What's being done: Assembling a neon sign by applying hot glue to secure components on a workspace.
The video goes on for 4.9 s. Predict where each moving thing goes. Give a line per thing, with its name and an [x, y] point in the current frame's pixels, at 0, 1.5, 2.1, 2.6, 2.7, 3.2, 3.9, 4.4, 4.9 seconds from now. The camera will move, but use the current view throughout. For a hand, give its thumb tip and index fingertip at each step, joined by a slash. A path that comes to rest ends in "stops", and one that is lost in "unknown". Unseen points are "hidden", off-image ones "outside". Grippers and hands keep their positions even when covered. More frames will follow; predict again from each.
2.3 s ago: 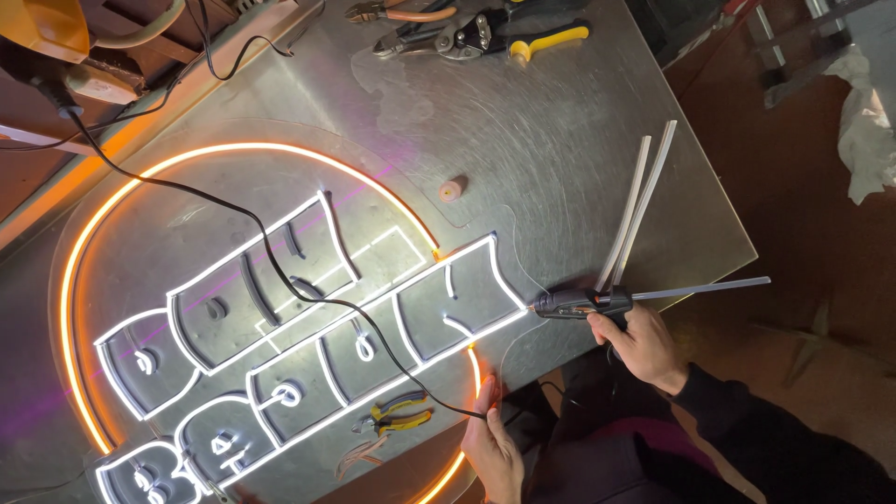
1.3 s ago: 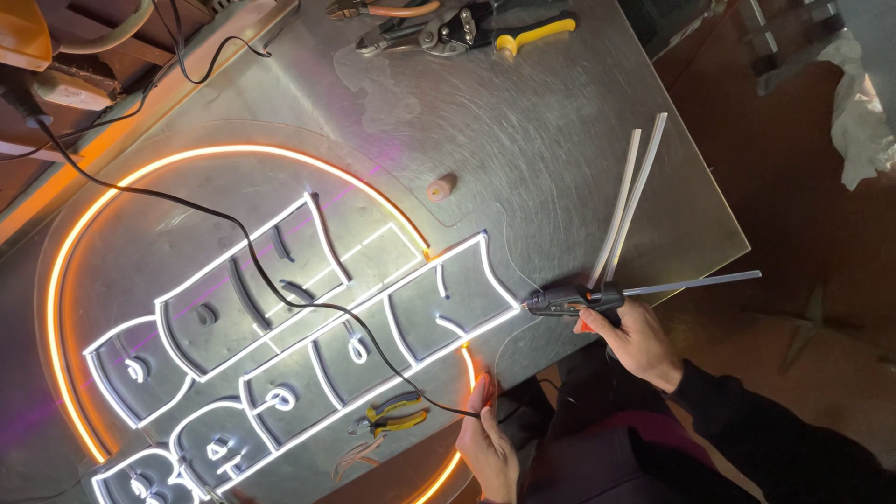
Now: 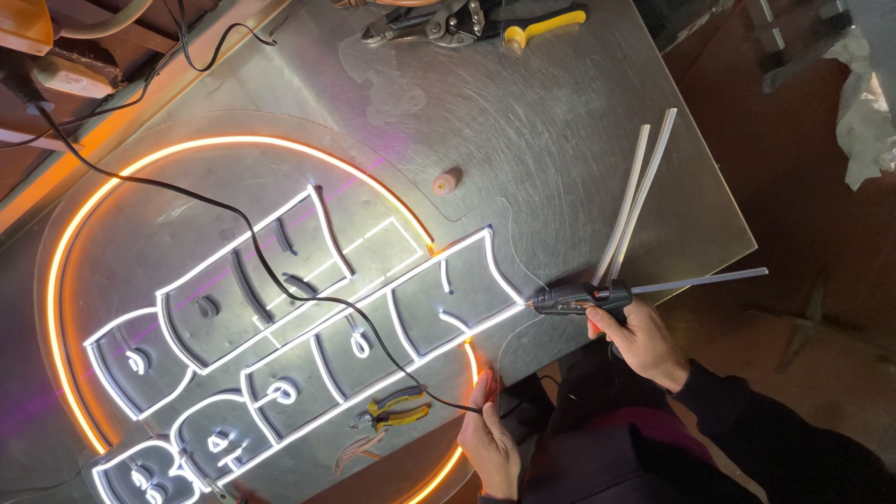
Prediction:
right hand: [592, 311]/[590, 327] [588, 311]/[580, 317] [586, 315]/[583, 327] [587, 314]/[583, 321] [586, 314]/[581, 323] [586, 308]/[582, 319] [583, 306]/[580, 316] [585, 309]/[585, 320] [573, 308]/[580, 293]

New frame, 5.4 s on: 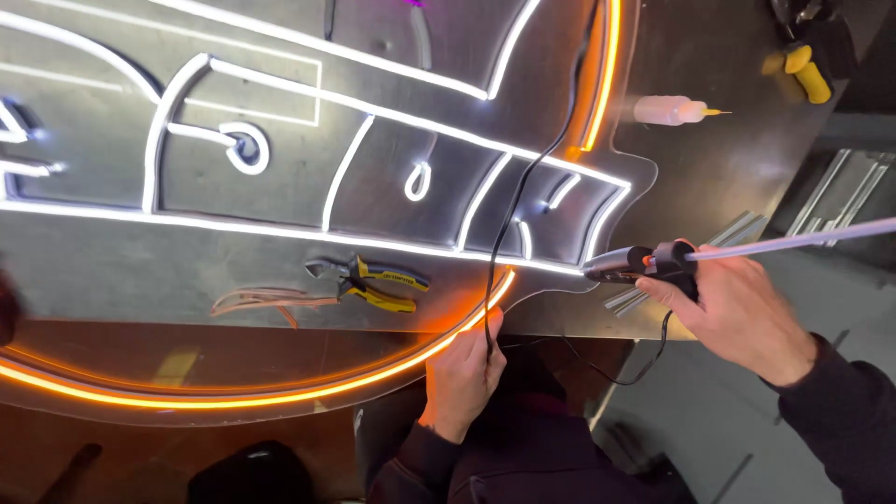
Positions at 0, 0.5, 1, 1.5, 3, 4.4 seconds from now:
black hot glue gun: [648, 265] [617, 235] [612, 229] [607, 224] [605, 216] [605, 224]
right hand: [638, 281]/[651, 266] [606, 257]/[634, 239] [600, 252]/[632, 232] [595, 246]/[624, 228] [597, 240]/[654, 218] [594, 247]/[641, 226]

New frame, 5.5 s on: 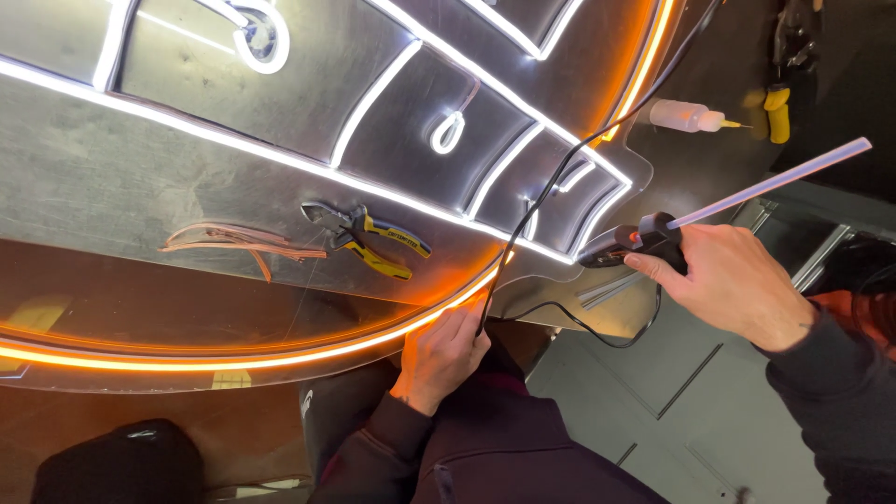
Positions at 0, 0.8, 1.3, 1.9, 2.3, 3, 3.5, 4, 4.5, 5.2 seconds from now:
black hot glue gun: [636, 244] [599, 325] [587, 326] [578, 321] [584, 366] [642, 263] [637, 255] [635, 255] [634, 252] [634, 247]
left hand: [478, 327]/[487, 296] [441, 328]/[471, 310] [422, 334]/[454, 310] [425, 334]/[457, 311] [424, 330]/[454, 307] [416, 327]/[444, 305] [412, 327]/[438, 306] stops
right hand: [630, 259]/[652, 257] [603, 337]/[594, 331] [589, 340]/[579, 333] [583, 336]/[570, 330] [612, 371]/[578, 348] [646, 277]/[627, 286] [638, 267]/[624, 290] [636, 268]/[622, 289] [637, 265]/[620, 286] [640, 260]/[615, 267]

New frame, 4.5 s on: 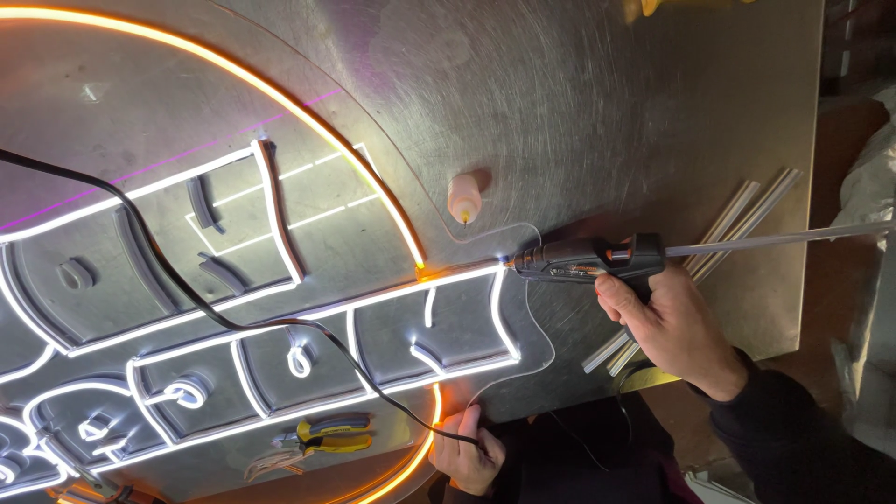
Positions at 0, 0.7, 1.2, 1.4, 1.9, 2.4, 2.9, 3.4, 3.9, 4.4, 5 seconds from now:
black hot glue gun: [595, 260] [591, 254] [595, 260] [591, 258] [592, 259] [588, 295] [574, 302] [577, 306] [574, 310] [584, 305] [603, 279]
right hand: [598, 282]/[609, 308] [599, 272]/[589, 289] [603, 280]/[598, 299] [597, 275]/[591, 292] [596, 281]/[590, 290] [585, 317]/[601, 288] [567, 329]/[590, 294] [566, 331]/[589, 304] [568, 336]/[591, 299] [577, 332]/[596, 300] [604, 307]/[595, 301]

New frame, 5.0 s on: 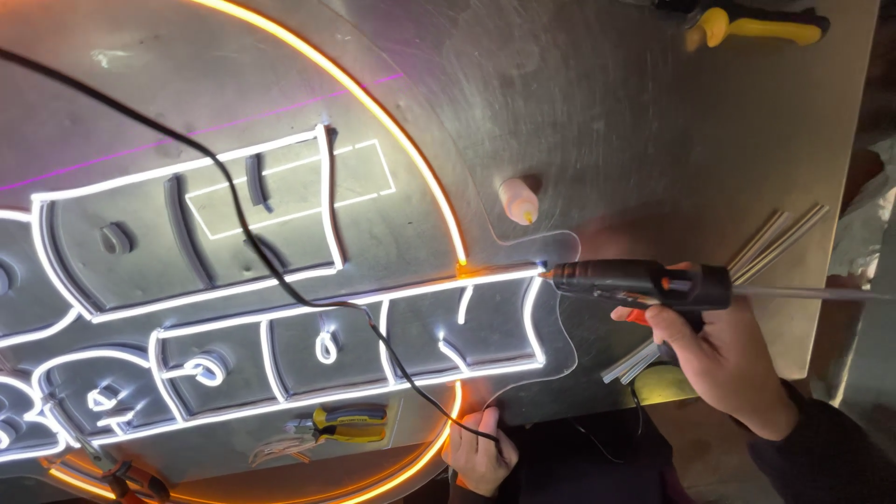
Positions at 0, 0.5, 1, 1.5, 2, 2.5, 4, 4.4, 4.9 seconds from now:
black hot glue gun: [647, 284] [649, 271] [607, 261] [569, 270] [582, 256] [571, 266] [631, 243] [633, 236] [632, 229]
left hand: [487, 424]/[490, 406] [517, 414]/[514, 402] [521, 415]/[515, 405] [516, 413]/[508, 411] [519, 413]/[511, 410] [521, 411]/[512, 406] [529, 416]/[520, 396] [526, 415]/[518, 395] [521, 413]/[515, 395]
right hand: [648, 310]/[636, 305] [643, 303]/[665, 276] [599, 294]/[634, 265] [566, 297]/[590, 268] [582, 287]/[610, 255] [562, 296]/[602, 269] [628, 261]/[647, 273] [637, 246]/[631, 249] [637, 239]/[632, 249]

